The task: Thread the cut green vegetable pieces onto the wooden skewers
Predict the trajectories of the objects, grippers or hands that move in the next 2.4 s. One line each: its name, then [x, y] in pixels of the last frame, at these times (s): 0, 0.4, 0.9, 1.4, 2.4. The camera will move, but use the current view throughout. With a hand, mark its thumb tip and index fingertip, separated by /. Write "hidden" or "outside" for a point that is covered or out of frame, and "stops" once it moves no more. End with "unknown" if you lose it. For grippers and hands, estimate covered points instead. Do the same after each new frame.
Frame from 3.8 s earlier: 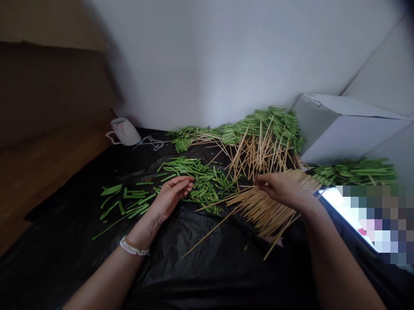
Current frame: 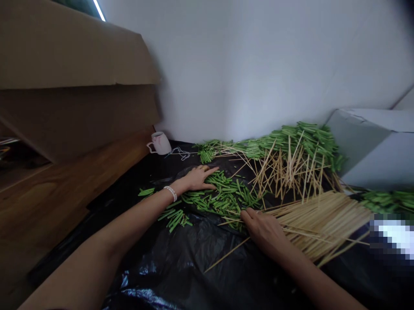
handful of cut green vegetable pieces: [206, 179] [206, 178] [210, 184] [211, 195] [215, 202]
cut green vegetable piece: hidden hidden hidden [213, 187] [226, 189]
left hand: [215, 190]/[220, 169] [213, 179]/[218, 169] [221, 188]/[226, 172] [215, 188]/[216, 189] [224, 193]/[226, 191]
right hand: [251, 220]/[246, 223] [250, 219]/[246, 223] [249, 219]/[246, 222] [251, 219]/[246, 222] [258, 214]/[242, 199]

